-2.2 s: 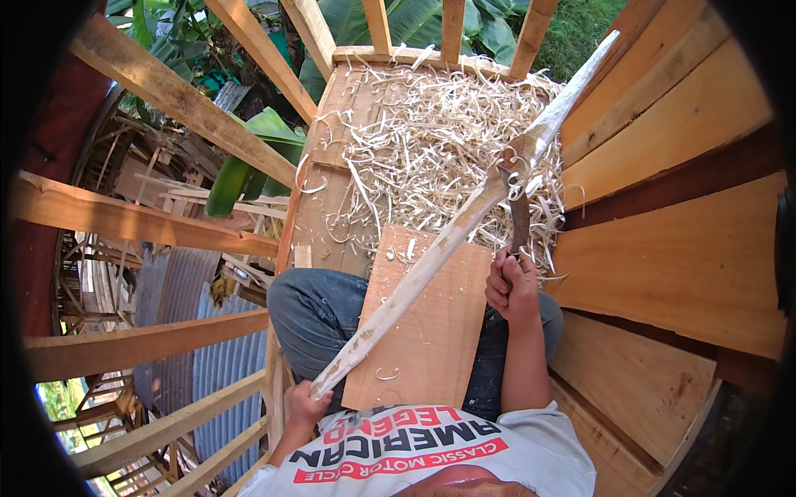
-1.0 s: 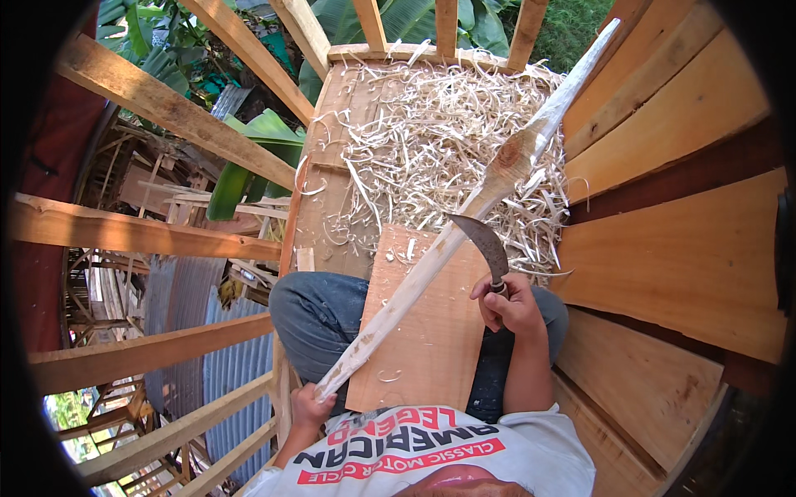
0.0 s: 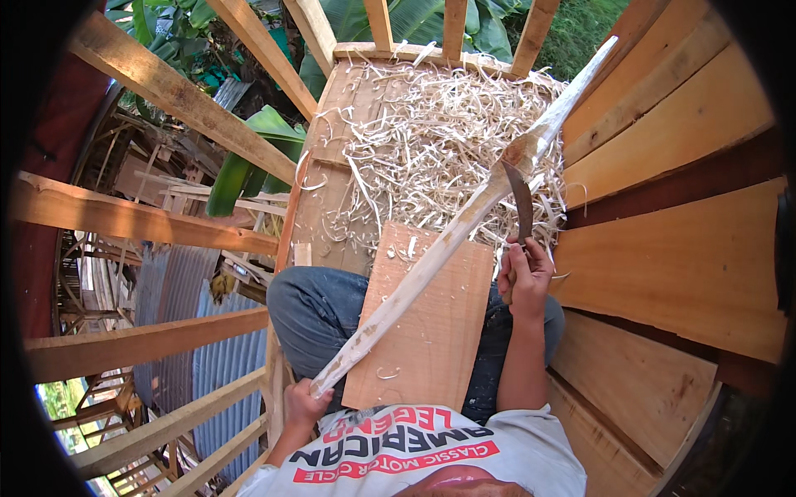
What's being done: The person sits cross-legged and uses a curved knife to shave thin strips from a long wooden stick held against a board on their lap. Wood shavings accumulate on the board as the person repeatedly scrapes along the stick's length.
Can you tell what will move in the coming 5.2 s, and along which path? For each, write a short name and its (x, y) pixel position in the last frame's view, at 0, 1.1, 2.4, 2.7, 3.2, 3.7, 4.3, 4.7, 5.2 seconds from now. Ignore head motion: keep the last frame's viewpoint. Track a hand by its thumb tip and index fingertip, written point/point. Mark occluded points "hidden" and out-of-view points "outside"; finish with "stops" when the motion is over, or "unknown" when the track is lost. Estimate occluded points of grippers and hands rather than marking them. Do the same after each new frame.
long pale whittled wooden stick: (465, 221) (463, 223) (476, 249) (479, 252) (446, 243) (451, 241) (462, 237) (458, 239) (445, 232)
curved knife with dark handle: (524, 216) (527, 209) (492, 271) (446, 316) (440, 284) (497, 204) (453, 262) (457, 258) (471, 218)
right hand: (513, 245)/(507, 240) (499, 244)/(495, 239) (482, 282)/(485, 286) (438, 328)/(467, 328) (436, 291)/(473, 295) (487, 217)/(517, 231) (446, 271)/(475, 272) (455, 269)/(494, 275) (466, 228)/(511, 237)

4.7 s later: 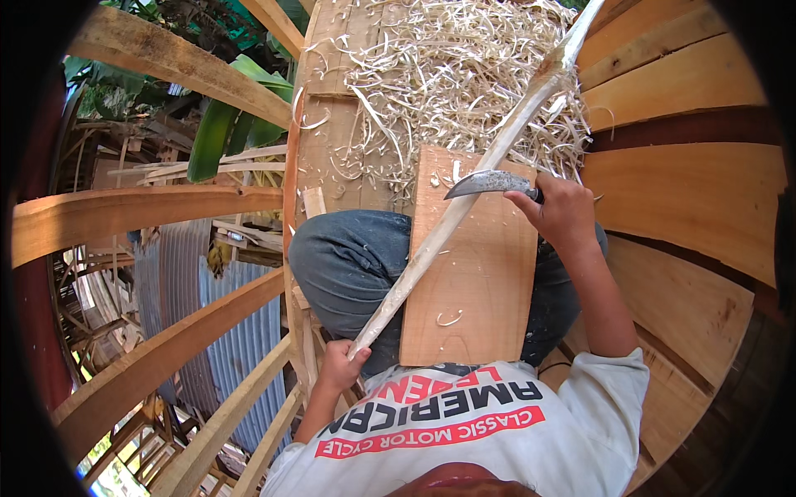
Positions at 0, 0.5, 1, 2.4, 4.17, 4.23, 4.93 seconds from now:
long pale whittled wooden stick: (488, 163) (476, 156) (475, 146) (505, 154) (478, 180) (502, 187) (520, 144)
curved knife with dark handle: (505, 183) (514, 139) (537, 90) (491, 207) (569, 109) (616, 140) (620, 139)
right hand: (507, 194)/(545, 199) (512, 149)/(557, 159) (535, 100)/(578, 116) (530, 220)/(515, 224) (565, 149)/(558, 155) (576, 152)/(568, 157) (618, 176)/(617, 169)

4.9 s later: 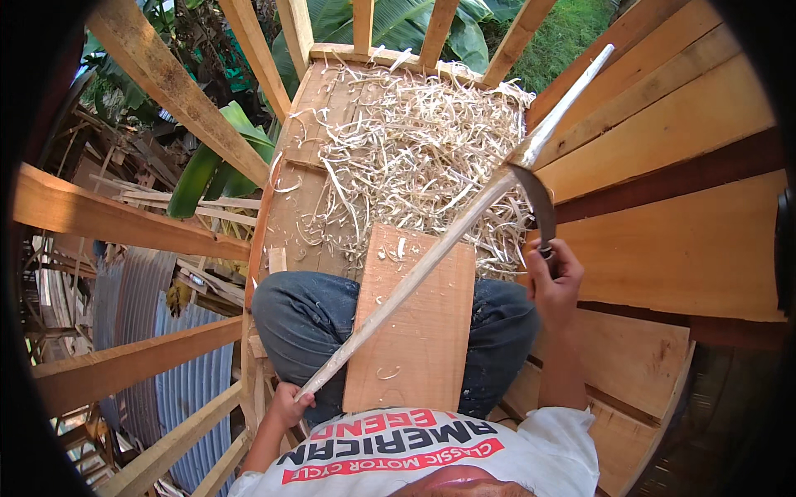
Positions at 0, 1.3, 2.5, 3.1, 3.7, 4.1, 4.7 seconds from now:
long pale whittled wooden stick: (464, 222) (448, 226) (422, 212) (423, 225) (405, 216) (412, 236) (403, 234)
curved knife with dark handle: (544, 215) (478, 228) (480, 169) (481, 258) (450, 260) (408, 295) (412, 272)
left hand: (313, 395)/(309, 406) (337, 398)/(314, 404) (338, 395)/(316, 404) (300, 390)/(301, 408) (285, 381)/(297, 407) (301, 390)/(307, 407) (309, 391)/(313, 408)
right hand: (541, 248)/(541, 242) (475, 240)/(513, 259) (476, 179)/(513, 202) (473, 266)/(484, 286) (451, 272)/(464, 283) (412, 305)/(439, 311) (413, 282)/(451, 287)

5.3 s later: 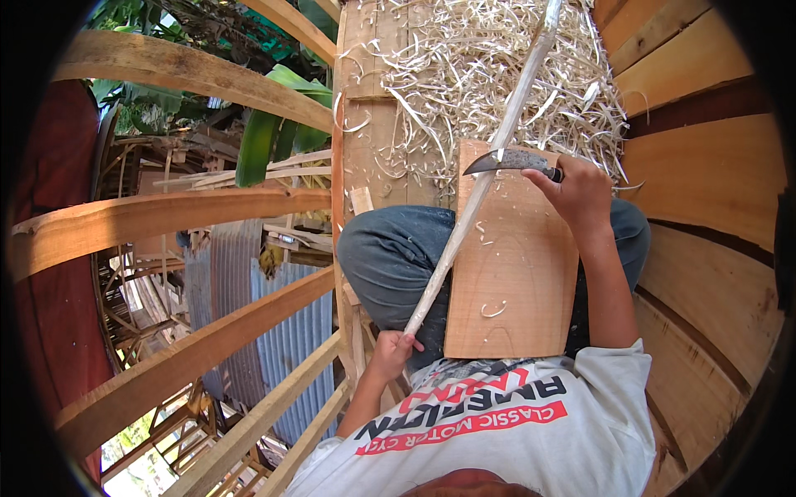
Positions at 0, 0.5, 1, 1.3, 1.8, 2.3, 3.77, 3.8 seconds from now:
long pale whittled wooden stick: (499, 147) (489, 143) (491, 144) (482, 143) (458, 132) (506, 126) (503, 146) (501, 147)
curved knife with dark handle: (524, 162) (520, 147) (541, 104) (534, 92) (553, 23) (628, 122) (536, 161) (537, 161)
left hand: (411, 334)/(418, 352) (410, 332)/(420, 351) (410, 331)/(421, 352) (410, 330)/(422, 352) (409, 325)/(420, 351) (399, 326)/(416, 347) (387, 334)/(402, 357) (387, 334)/(401, 357)
right hand: (522, 174)/(567, 182) (517, 159)/(567, 168) (534, 117)/(580, 134) (533, 100)/(578, 120) (559, 35)/(592, 74) (621, 150)/(614, 150) (556, 192)/(559, 188) (557, 190)/(561, 185)

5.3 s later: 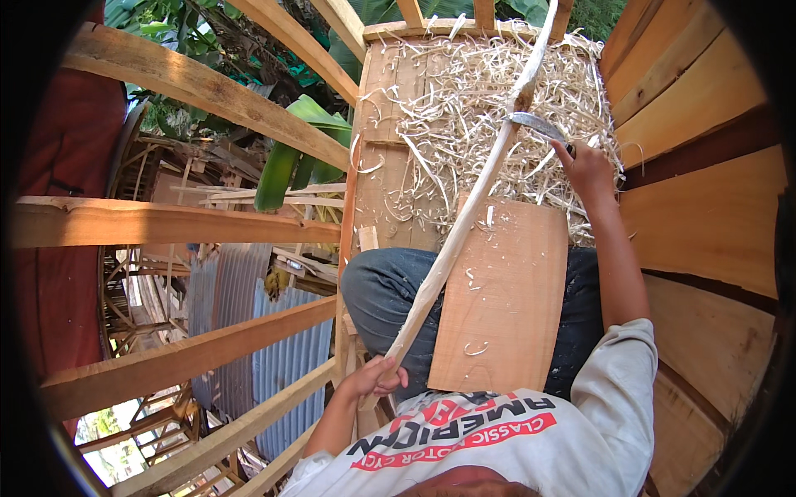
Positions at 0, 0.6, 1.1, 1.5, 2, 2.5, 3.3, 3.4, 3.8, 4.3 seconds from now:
long pale whittled wooden stick: (485, 180) (497, 180) (492, 185) (483, 189) (478, 187) (485, 185) (460, 215) (464, 217) (490, 179) (507, 163)
curved knife with dark handle: (550, 132) (541, 125) (545, 128) (534, 138) (507, 159) (550, 123) (537, 139) (536, 139) (549, 148) (511, 229)
left hand: (392, 356)/(403, 385) (395, 354)/(401, 381) (392, 356)/(400, 382) (391, 353)/(396, 382) (387, 353)/(394, 382) (394, 355)/(395, 382) (396, 352)/(403, 378) (399, 357)/(401, 377) (428, 361)/(420, 366) (437, 356)/(421, 360)
right hand: (552, 146)/(577, 161) (542, 144)/(566, 159) (544, 149)/(566, 169) (529, 165)/(550, 174) (522, 163)/(536, 172) (553, 141)/(555, 162) (543, 156)/(558, 175) (543, 157)/(557, 175) (551, 170)/(558, 174) (504, 242)/(534, 229)

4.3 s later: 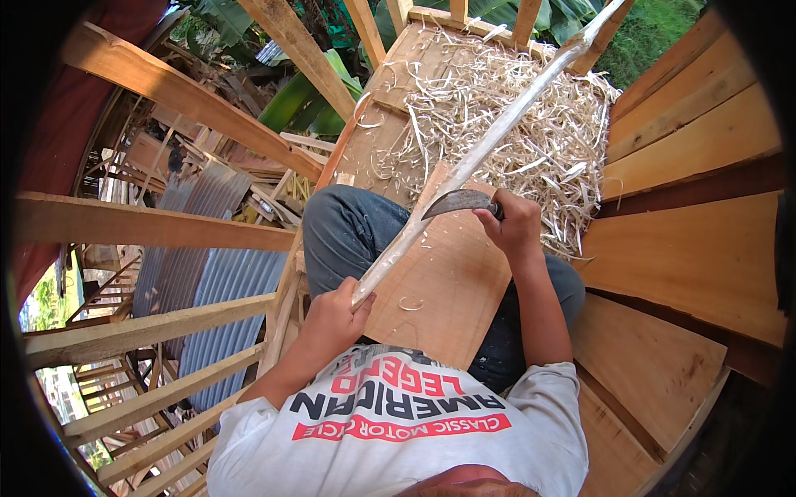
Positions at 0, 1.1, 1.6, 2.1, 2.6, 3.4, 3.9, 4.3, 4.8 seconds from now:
long pale whittled wooden stick: (490, 142) (466, 216) (477, 217) (470, 225) (464, 234) (453, 238) (466, 240) (417, 206) (433, 181)
curved knife with dark handle: (476, 201) (495, 206) (453, 276) (468, 268) (470, 272) (461, 260) (560, 207) (540, 187) (537, 200)
left hand: (373, 297)/(357, 298) (377, 338)/(370, 351) (378, 340)/(371, 350) (379, 342)/(374, 346) (370, 340)/(367, 358) (355, 335)/(348, 363) (350, 343)/(341, 367) (323, 336)/(316, 348) (323, 339)/(315, 347)
right hand: (466, 209)/(498, 210) (492, 217)/(510, 233) (454, 287)/(484, 303) (467, 276)/(502, 289) (472, 279)/(499, 302) (461, 269)/(495, 282) (557, 215)/(570, 246) (528, 202)/(539, 227) (515, 222)/(529, 237)

